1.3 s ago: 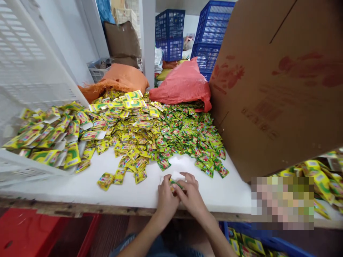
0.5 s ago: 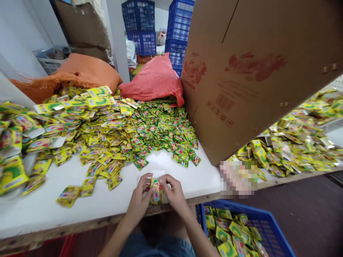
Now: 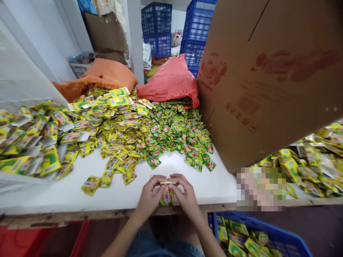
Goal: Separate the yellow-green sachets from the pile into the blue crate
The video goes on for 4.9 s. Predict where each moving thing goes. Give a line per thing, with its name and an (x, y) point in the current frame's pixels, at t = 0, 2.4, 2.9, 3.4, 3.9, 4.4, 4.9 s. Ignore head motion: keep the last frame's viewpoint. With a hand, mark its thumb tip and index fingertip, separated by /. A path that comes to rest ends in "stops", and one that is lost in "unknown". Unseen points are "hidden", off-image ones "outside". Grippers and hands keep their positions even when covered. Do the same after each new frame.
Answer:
small yellow-green carton: (73, 137) (72, 134) (88, 142) (116, 189) (123, 197) (137, 196) (138, 196)
green sachet: (154, 162) (154, 162) (154, 162) (154, 162) (159, 167) (166, 178) (157, 192)
left hand: (165, 186)/(168, 182) (78, 139)/(78, 133) (105, 144)/(98, 144) (121, 175)/(124, 172) (134, 185)/(137, 187) (147, 187)/(150, 184) (147, 187)/(151, 188)
right hand: (172, 184)/(168, 182) (192, 200)/(188, 193) (156, 181)/(152, 178) (153, 169)/(150, 171) (158, 169)/(159, 162) (164, 179)/(164, 173) (160, 187)/(162, 186)

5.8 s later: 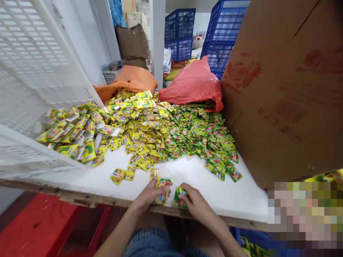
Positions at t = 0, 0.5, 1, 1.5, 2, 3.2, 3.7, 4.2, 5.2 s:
small yellow-green carton: (163, 191) (171, 190) (170, 190) (169, 191) (178, 193) (182, 194) hidden hidden hidden
small yellow-green carton: hidden hidden hidden hidden hidden hidden hidden (153, 118) (162, 182)
green sachet: (181, 197) (176, 177) (173, 179) hidden hidden hidden hidden hidden hidden
left hand: (169, 187)/(170, 185) (179, 193)/(179, 190) (178, 194)/(177, 190) (179, 197)/(182, 187) (175, 187)/(172, 176) (182, 183)/(183, 184) (159, 165)/(161, 160) (158, 132)/(164, 127) (167, 173)/(164, 168)
right hand: (181, 193)/(180, 194) (178, 178)/(175, 176) (178, 180)/(174, 178) (170, 187)/(168, 192) (183, 183)/(179, 177) (188, 185)/(184, 184) unknown

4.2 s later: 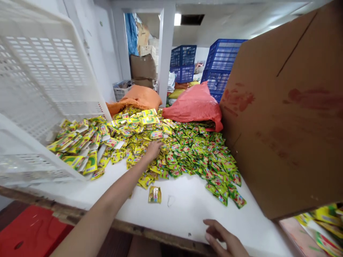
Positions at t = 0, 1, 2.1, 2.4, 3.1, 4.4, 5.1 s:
small yellow-green carton: (156, 135) (162, 202) (164, 204) stops
left hand: (160, 148)/(166, 144) (167, 192)/(165, 186) (170, 196)/(168, 190) stops
right hand: (208, 235)/(203, 224) (214, 213)/(208, 210) outside outside outside/(329, 238) (316, 256)/(327, 246) (315, 255)/(329, 241)

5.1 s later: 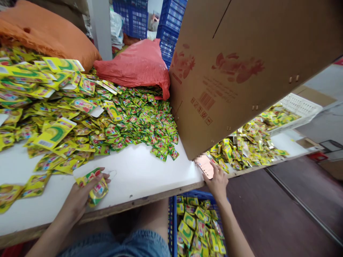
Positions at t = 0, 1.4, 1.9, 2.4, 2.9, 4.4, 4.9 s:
right hand: (205, 173)/(212, 163) (205, 173)/(211, 168) (205, 173)/(211, 166) (205, 174)/(212, 168) (206, 173)/(213, 167) (205, 174)/(214, 168) (205, 174)/(216, 169)

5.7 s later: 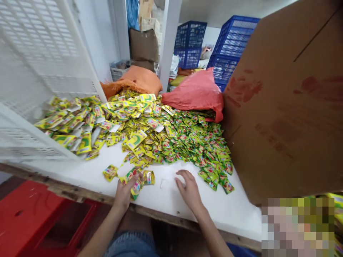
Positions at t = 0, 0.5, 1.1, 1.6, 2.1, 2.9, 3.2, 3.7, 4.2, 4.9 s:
small yellow-green carton: (134, 183) (132, 186) (137, 186) (139, 184) (141, 185) (143, 188) (149, 195) (167, 193) (168, 195) (166, 193)
yellow sachet: (148, 178) (151, 189) (172, 200) stops
green sachet: hidden hidden hidden (203, 175) (208, 178) (179, 184) (179, 187) (177, 179) (175, 178) (172, 178)
yellow sachet: hidden hidden (176, 185) (176, 185) (176, 185) (176, 190) (176, 192) (172, 180) hidden hidden
left hand: (140, 175)/(138, 169) (137, 177)/(136, 173) (144, 177)/(143, 172) (146, 177)/(144, 173) (148, 178)/(146, 173) (151, 180)/(150, 174) (159, 188)/(159, 182) (177, 199)/(176, 190) (178, 201)/(176, 190) (174, 191)/(172, 183)
right hand: (178, 179)/(176, 174) (152, 181)/(149, 169) (173, 170)/(174, 166) (199, 176)/(198, 171) (209, 176)/(208, 176) (181, 184)/(181, 178) (178, 187)/(181, 184) (180, 179)/(178, 175) (176, 184)/(172, 187) (173, 178)/(173, 176)

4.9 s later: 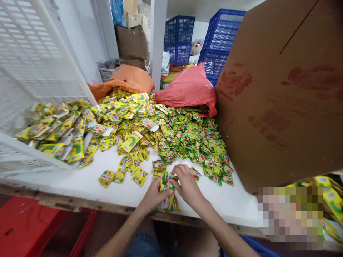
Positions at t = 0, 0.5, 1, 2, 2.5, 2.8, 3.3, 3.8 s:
small yellow-green carton: (166, 193) (166, 193) (165, 196) (166, 197) (178, 206) hidden hidden hidden
small yellow-green carton: (131, 141) (131, 141) (131, 141) (131, 141) (131, 141) (131, 140) (140, 173) (155, 189)
green sachet: (196, 173) (196, 173) (196, 173) (196, 173) (196, 173) (196, 173) (193, 174) (178, 198)
left hand: (173, 191)/(171, 183) (171, 190)/(171, 180) (164, 191)/(162, 181) (165, 188)/(167, 186) (161, 190)/(164, 179) (136, 143)/(130, 137) (146, 171)/(143, 166) (163, 190)/(165, 187)
right hand: (172, 178)/(171, 176) (171, 186)/(169, 189) (174, 190)/(173, 187) (170, 189)/(168, 187) (191, 200)/(187, 197) unknown

